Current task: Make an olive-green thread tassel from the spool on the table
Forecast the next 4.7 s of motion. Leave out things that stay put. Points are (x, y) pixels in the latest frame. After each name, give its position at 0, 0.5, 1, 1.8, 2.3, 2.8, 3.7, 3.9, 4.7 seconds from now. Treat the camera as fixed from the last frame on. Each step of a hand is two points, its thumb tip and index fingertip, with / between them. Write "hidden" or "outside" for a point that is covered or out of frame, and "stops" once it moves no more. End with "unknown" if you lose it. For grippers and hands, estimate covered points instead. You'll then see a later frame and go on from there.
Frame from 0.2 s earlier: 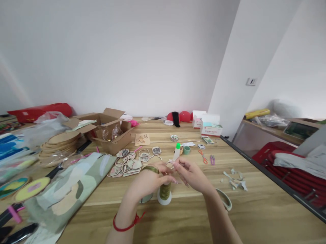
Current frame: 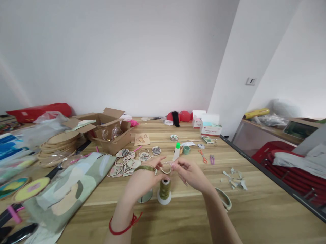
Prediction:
olive-green thread bundle: (146, 168) (151, 172) (127, 160) (105, 165) (107, 168) (130, 166) (137, 166) (140, 167) (159, 185)
left hand: (167, 176)/(168, 163) (169, 194)/(165, 191) (150, 163)/(155, 152) (92, 149)/(96, 154) (87, 151)/(86, 160) (148, 158)/(153, 167) (135, 146)/(142, 150) (140, 148)/(144, 150) (179, 220)/(174, 224)
right hand: (170, 164)/(173, 173) (168, 180)/(170, 185) (165, 183)/(169, 189) (173, 179)/(175, 185) (178, 175)/(181, 180) (186, 169)/(188, 174) (204, 156)/(203, 164) (208, 154)/(206, 161) (202, 149)/(199, 156)

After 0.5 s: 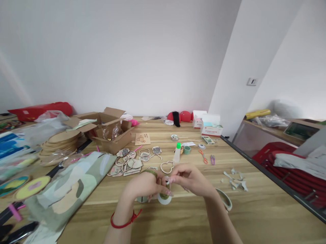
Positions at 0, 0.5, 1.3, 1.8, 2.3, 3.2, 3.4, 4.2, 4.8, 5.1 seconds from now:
olive-green thread bundle: (151, 172) (128, 160) (106, 164) (108, 168) (131, 166) (138, 166) (141, 166) (160, 185) (162, 189) (160, 180)
left hand: (170, 194)/(166, 191) (151, 162)/(155, 152) (93, 148)/(97, 153) (88, 150)/(87, 159) (149, 157)/(153, 167) (136, 146)/(143, 149) (141, 148)/(144, 149) (180, 220)/(175, 224) (163, 158)/(172, 209) (157, 151)/(160, 187)
right hand: (169, 180)/(171, 185) (166, 183)/(170, 189) (174, 179)/(176, 185) (179, 175)/(182, 180) (186, 169)/(188, 174) (205, 156)/(204, 164) (209, 154)/(207, 162) (203, 150)/(200, 156) (183, 159)/(161, 159) (179, 174)/(157, 176)

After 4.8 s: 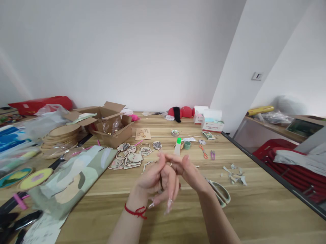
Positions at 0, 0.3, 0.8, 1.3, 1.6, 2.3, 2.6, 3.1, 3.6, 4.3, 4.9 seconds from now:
olive-green thread bundle: (161, 182) (159, 173) (154, 163) (151, 164) (144, 161) (162, 168) (165, 176) (147, 171) (144, 163) (152, 182) (139, 163)
left hand: (163, 152)/(171, 202) (157, 145)/(160, 179) (142, 141)/(156, 144) (136, 140)/(154, 132) (130, 142)/(155, 131) (184, 167)/(182, 182) (195, 194)/(183, 195) (176, 176)/(174, 179) (162, 161)/(171, 160) (179, 194)/(167, 208) (121, 140)/(133, 128)
right hand: (183, 153)/(161, 153) (179, 167)/(157, 169) (156, 180)/(161, 180) (163, 175)/(161, 181) (166, 173)/(161, 182) (189, 163)/(193, 173) (182, 167)/(187, 175) (179, 167)/(182, 172) (180, 183)/(176, 185) (178, 156)/(177, 160) (163, 170)/(158, 162)

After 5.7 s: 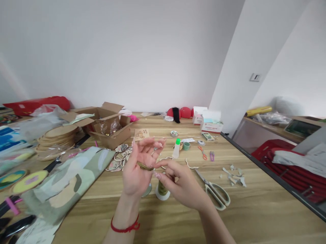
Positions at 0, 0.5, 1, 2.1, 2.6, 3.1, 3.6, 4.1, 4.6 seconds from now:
olive-green thread bundle: (145, 167) (138, 163) (124, 166) (168, 199) (134, 159) (158, 187) (160, 198) (135, 160) (124, 161)
left hand: (133, 141)/(153, 140) (125, 142)/(141, 139) (118, 142)/(128, 172) (163, 172)/(184, 219) (150, 145)/(158, 166) (186, 215)/(177, 235) unknown
right hand: (158, 176)/(153, 170) (160, 172)/(159, 167) (165, 174)/(167, 181) (167, 171)/(175, 179) (168, 176)/(177, 184) (183, 166)/(187, 173) (169, 166)/(178, 175) (172, 178)/(178, 187) (181, 170)/(181, 180)

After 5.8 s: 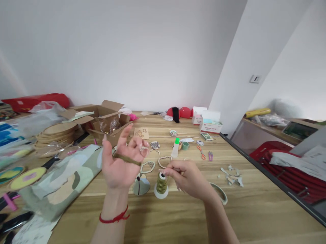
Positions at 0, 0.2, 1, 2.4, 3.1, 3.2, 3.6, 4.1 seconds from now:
olive-green thread bundle: (128, 160) (133, 157) (168, 191) (150, 178) (144, 168) (148, 169) (148, 170) (144, 171)
left hand: (105, 139)/(131, 131) (127, 137)/(134, 130) unknown
right hand: (163, 171)/(167, 181) (164, 178)/(168, 187) (168, 168)/(169, 176) (171, 171)/(174, 181) (168, 175)/(171, 186) (170, 175)/(171, 184) (166, 187)/(165, 195) (168, 187)/(166, 194)

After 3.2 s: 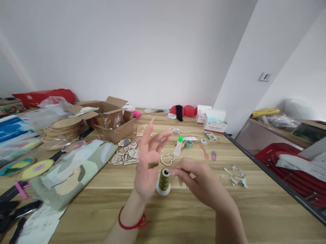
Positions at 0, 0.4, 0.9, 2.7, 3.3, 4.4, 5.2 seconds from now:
olive-green thread bundle: (153, 165) (152, 166) (149, 167) (154, 189) (139, 156) (164, 174) (148, 165)
left hand: (138, 151)/(153, 124) (130, 146)/(153, 123) (128, 147)/(159, 136) (166, 238)/(213, 226) (135, 133)/(160, 139) (192, 175)/(205, 202) (136, 134)/(149, 133)
right hand: (174, 172)/(175, 181) (170, 184)/(168, 191) (172, 184)/(170, 191) (181, 156)/(176, 164) (185, 164)/(187, 174) (176, 154)/(170, 164) (159, 169)/(167, 176)

